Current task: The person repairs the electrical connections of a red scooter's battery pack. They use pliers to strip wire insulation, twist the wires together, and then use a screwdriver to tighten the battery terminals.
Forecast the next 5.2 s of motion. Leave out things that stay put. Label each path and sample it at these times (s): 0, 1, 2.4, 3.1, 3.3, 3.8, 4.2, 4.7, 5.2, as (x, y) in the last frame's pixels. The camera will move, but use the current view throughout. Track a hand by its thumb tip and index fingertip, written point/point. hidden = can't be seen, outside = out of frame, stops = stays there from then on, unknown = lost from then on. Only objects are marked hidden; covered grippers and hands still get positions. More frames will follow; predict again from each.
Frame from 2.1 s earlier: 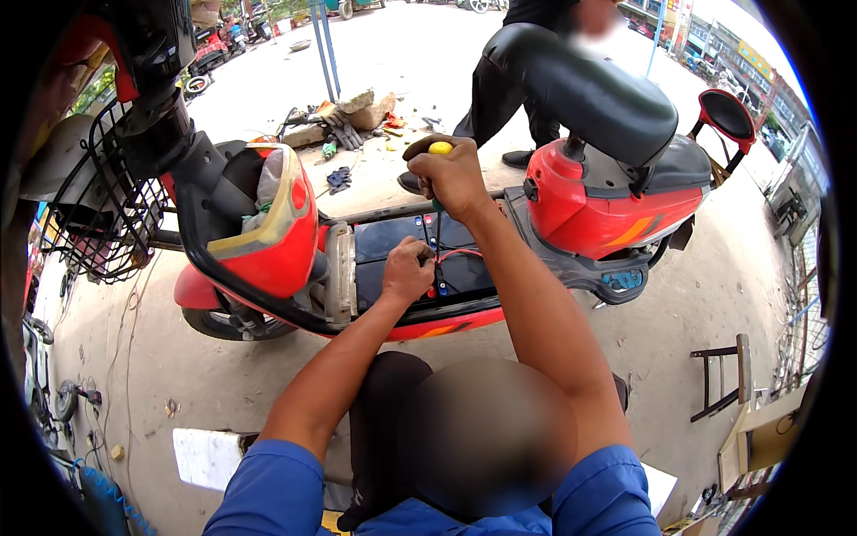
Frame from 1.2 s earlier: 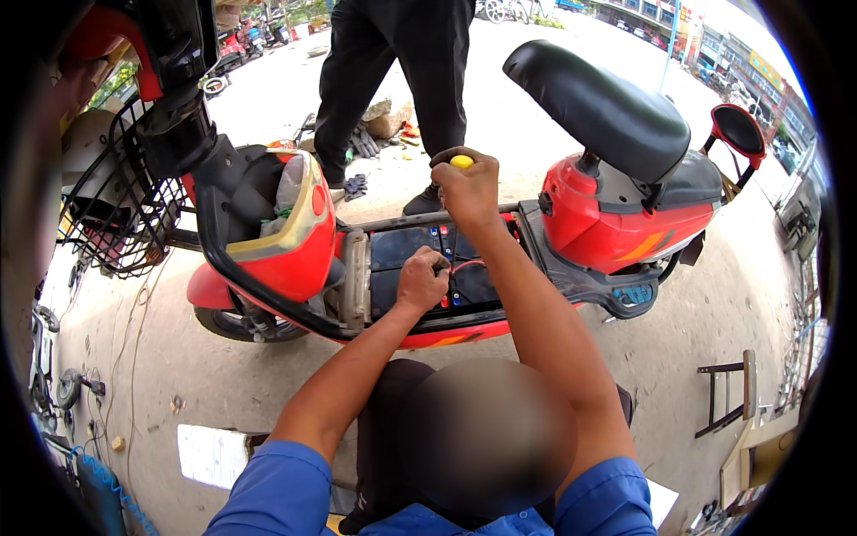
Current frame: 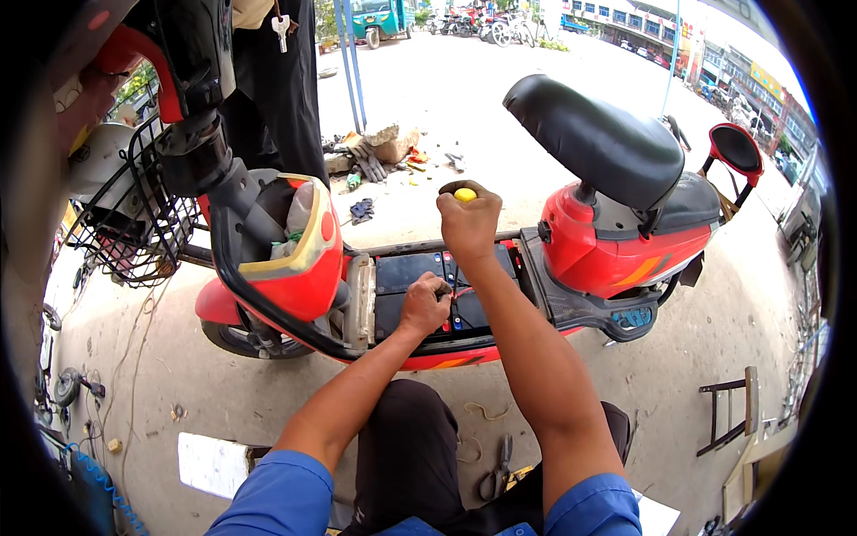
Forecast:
left hand: (446, 295)/(448, 293) (446, 292)/(448, 290) (415, 224)/(436, 226) (482, 173)/(471, 198) (469, 172)/(464, 204) (466, 181)/(464, 196) (468, 181)/(467, 197) stops
right hand: (445, 197)/(441, 198) (441, 196)/(442, 204) (422, 189)/(434, 201) (493, 270)/(502, 263) (487, 326)/(495, 313) (481, 348)/(487, 334) stops

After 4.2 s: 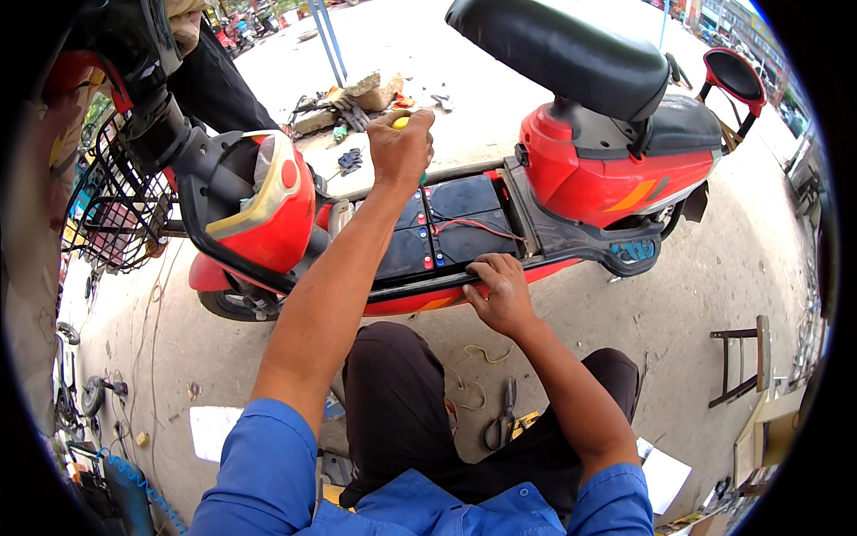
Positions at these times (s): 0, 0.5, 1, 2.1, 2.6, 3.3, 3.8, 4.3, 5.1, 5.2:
yellow and green screwdriver: (416, 169) (416, 169) (417, 169) (416, 168) (416, 169) (415, 170) (415, 171) (418, 170) (367, 106) (345, 56)
left hand: (428, 110)/(429, 126) (430, 111)/(427, 130) (430, 112)/(427, 132) (432, 112)/(424, 137) (431, 114)/(423, 139) (428, 116)/(425, 136) (428, 114)/(424, 136) (433, 116)/(428, 135) (374, 47)/(374, 72) (358, 7)/(352, 37)

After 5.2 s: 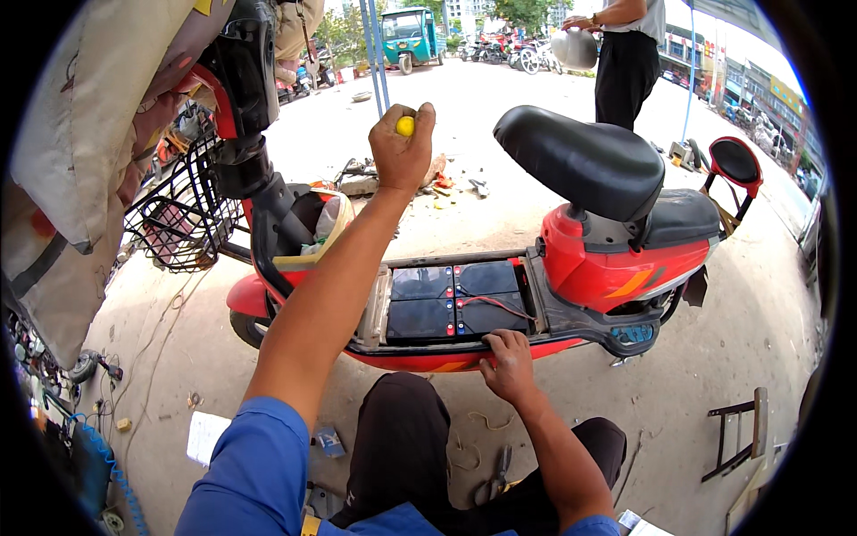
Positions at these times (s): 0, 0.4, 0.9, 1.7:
yellow and green screwdriver: (412, 147) (390, 83) (398, 140) (432, 235)
left hand: (428, 108)/(420, 131) (414, 47)/(406, 65) (414, 101)/(412, 119) (452, 200)/(448, 218)

